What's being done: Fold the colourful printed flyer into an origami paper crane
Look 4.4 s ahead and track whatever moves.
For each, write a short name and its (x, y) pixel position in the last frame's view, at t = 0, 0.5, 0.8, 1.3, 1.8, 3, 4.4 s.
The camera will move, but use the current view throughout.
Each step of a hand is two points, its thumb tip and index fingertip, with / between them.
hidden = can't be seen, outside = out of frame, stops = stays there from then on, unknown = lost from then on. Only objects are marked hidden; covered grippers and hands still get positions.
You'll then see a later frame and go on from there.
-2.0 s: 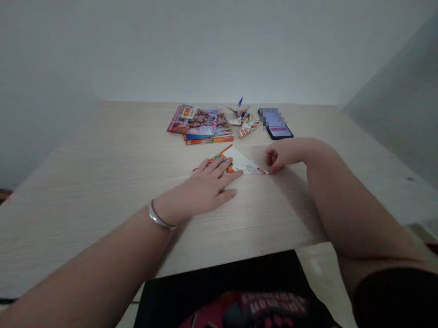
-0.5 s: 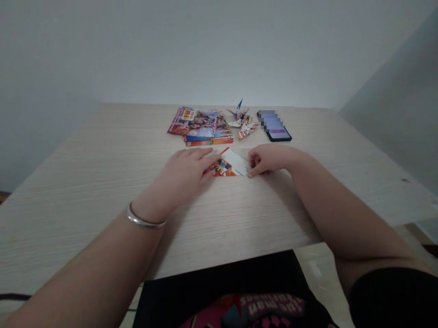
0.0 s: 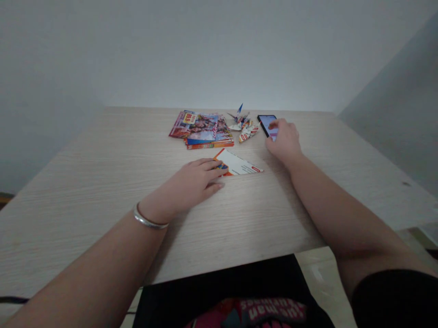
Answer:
colourful printed flyer sheet: (229, 164) (228, 162) (227, 161) (226, 163) (226, 164) (228, 157) (231, 154)
left hand: (223, 185)/(227, 174) (222, 185)/(229, 172) (225, 185)/(231, 170) (211, 180)/(210, 183) (204, 177)/(198, 180) (226, 161)/(221, 165) (215, 157)/(213, 158)
right hand: (270, 136)/(269, 126) (260, 140)/(260, 131) (233, 169)/(240, 164) (248, 173)/(257, 167) (257, 172)/(258, 165) (231, 161)/(230, 162) (246, 154)/(244, 148)

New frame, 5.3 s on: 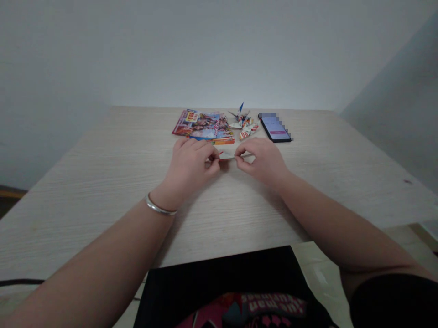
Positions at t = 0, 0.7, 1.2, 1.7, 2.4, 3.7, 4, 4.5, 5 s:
colourful printed flyer sheet: (227, 155) (229, 157) (236, 151) (222, 161) (224, 159) (223, 167) (224, 172) (220, 168) (220, 174)
left hand: (216, 160)/(214, 163) (207, 160)/(206, 164) (192, 155)/(191, 158) (211, 161)/(206, 151) (213, 158)/(210, 163) (223, 161)/(219, 159) (222, 165)/(219, 158) (221, 159)/(213, 156) (217, 154)/(217, 154)
right hand: (238, 158)/(236, 160) (250, 155)/(248, 157) (259, 151)/(258, 152) (245, 159)/(243, 163) (246, 156)/(235, 145) (238, 161)/(228, 150) (234, 165)/(228, 153) (233, 158)/(232, 156) (240, 160)/(238, 162)

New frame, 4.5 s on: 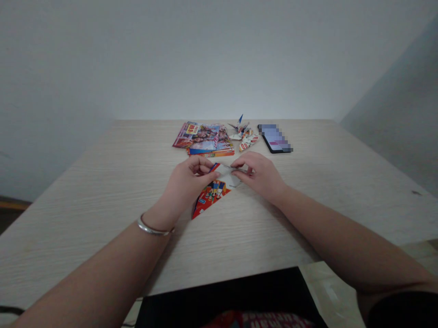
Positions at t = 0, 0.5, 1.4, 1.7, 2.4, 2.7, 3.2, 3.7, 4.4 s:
colourful printed flyer sheet: (219, 184) (220, 190) (225, 190) (224, 192) (226, 193) (223, 195) (221, 180) (216, 188) (221, 181)
left hand: (221, 175)/(212, 172) (216, 170)/(216, 168) (202, 177)/(208, 165) (208, 181)/(213, 168) (209, 187)/(212, 165) (212, 181)/(216, 169) (208, 182)/(210, 158) (211, 185)/(215, 181) (213, 164)/(221, 173)
right hand: (233, 172)/(231, 171) (240, 175)/(238, 177) (250, 195)/(237, 183) (239, 201)/(227, 190) (246, 193)/(230, 192) (237, 213)/(226, 203) (237, 185)/(234, 187) (234, 195)/(231, 194) (232, 178)/(234, 180)

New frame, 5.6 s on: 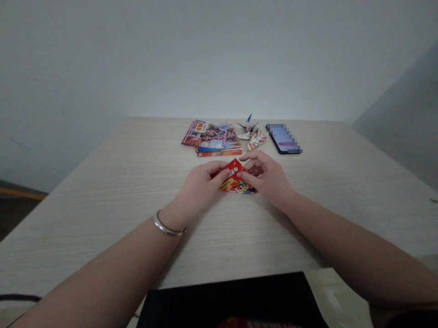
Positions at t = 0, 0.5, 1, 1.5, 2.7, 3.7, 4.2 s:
colourful printed flyer sheet: (235, 179) (236, 178) (234, 179) (234, 180) (238, 186) (227, 167) (227, 170)
left hand: (231, 171)/(236, 173) (232, 169)/(235, 159) (229, 169)/(233, 160) (230, 169)/(233, 163) (235, 174)/(226, 173) (216, 164)/(213, 171) (223, 167)/(219, 161)
right hand: (237, 175)/(239, 163) (237, 170)/(237, 161) (237, 171)/(234, 163) (236, 172)/(234, 166) (234, 171)/(233, 171) (238, 176)/(245, 163) (238, 174)/(239, 167)

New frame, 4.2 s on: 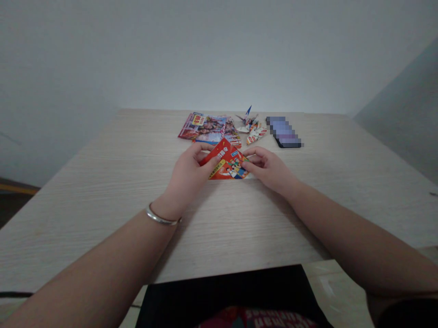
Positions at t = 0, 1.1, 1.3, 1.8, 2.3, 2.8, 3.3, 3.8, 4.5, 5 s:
colourful printed flyer sheet: (227, 162) (241, 172) (241, 173) (241, 175) (246, 176) (247, 172) stops
left hand: (222, 158)/(219, 153) (230, 168)/(234, 154) (230, 169)/(234, 156) (232, 170)/(236, 157) (236, 182)/(241, 182) (242, 204)/(244, 180) (238, 205)/(245, 185) stops
right hand: (238, 165)/(240, 159) (240, 156)/(240, 155) (240, 155)/(241, 157) (241, 155)/(241, 160) (239, 158)/(241, 163) (243, 156)/(243, 160) (244, 156)/(244, 160) (249, 184)/(257, 179) (270, 189)/(279, 184) (287, 184)/(284, 181)

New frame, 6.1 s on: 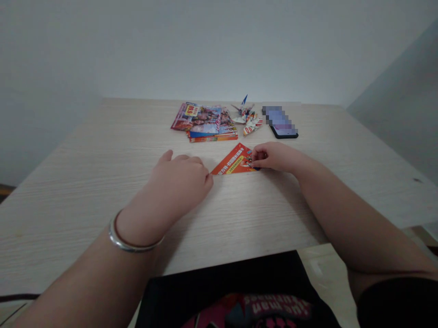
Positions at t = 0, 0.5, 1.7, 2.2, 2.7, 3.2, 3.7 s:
colourful printed flyer sheet: (240, 161) (241, 160) (243, 154) (243, 157) (242, 152) (241, 144) (238, 152)
left hand: (209, 175)/(200, 184) (224, 175)/(230, 159) (237, 156)/(232, 159) (236, 156)/(228, 163) (224, 151)/(218, 156) (212, 148)/(210, 151) (226, 156)/(224, 159)
right hand: (250, 165)/(254, 166) (251, 165)/(255, 166) (241, 158)/(239, 159) (242, 159)/(240, 159) (261, 153)/(258, 151) (271, 144)/(269, 142) (247, 153)/(243, 156)

